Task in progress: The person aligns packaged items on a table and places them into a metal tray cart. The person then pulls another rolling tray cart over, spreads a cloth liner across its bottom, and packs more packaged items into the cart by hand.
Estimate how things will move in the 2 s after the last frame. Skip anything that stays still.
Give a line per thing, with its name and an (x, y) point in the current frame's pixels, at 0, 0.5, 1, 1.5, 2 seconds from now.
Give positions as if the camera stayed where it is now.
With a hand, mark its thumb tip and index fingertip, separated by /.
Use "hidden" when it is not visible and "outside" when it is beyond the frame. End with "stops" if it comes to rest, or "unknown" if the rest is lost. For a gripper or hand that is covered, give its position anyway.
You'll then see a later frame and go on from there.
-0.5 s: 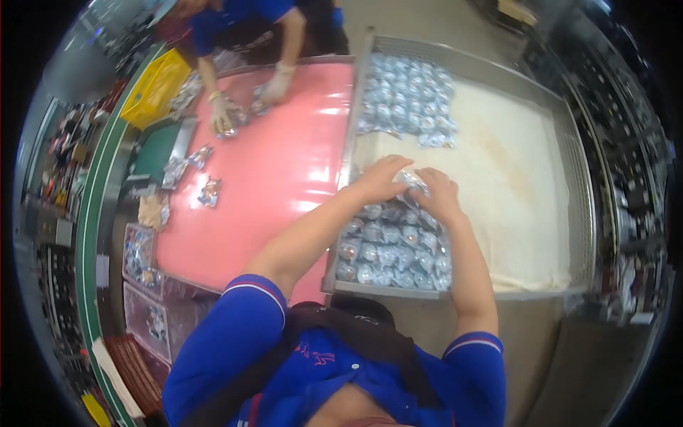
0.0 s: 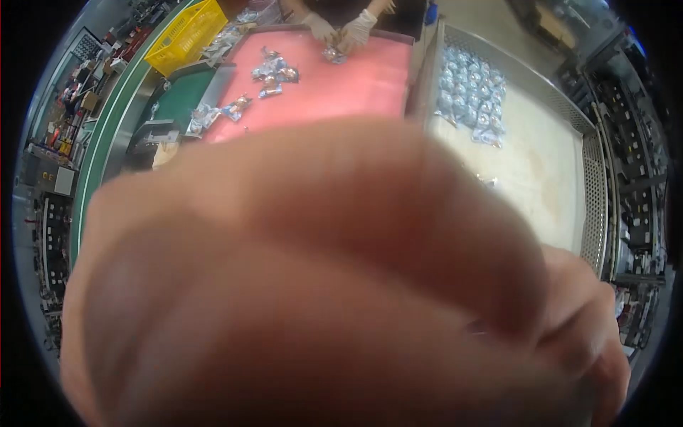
left hand: outside (67, 311)/(58, 314) unknown

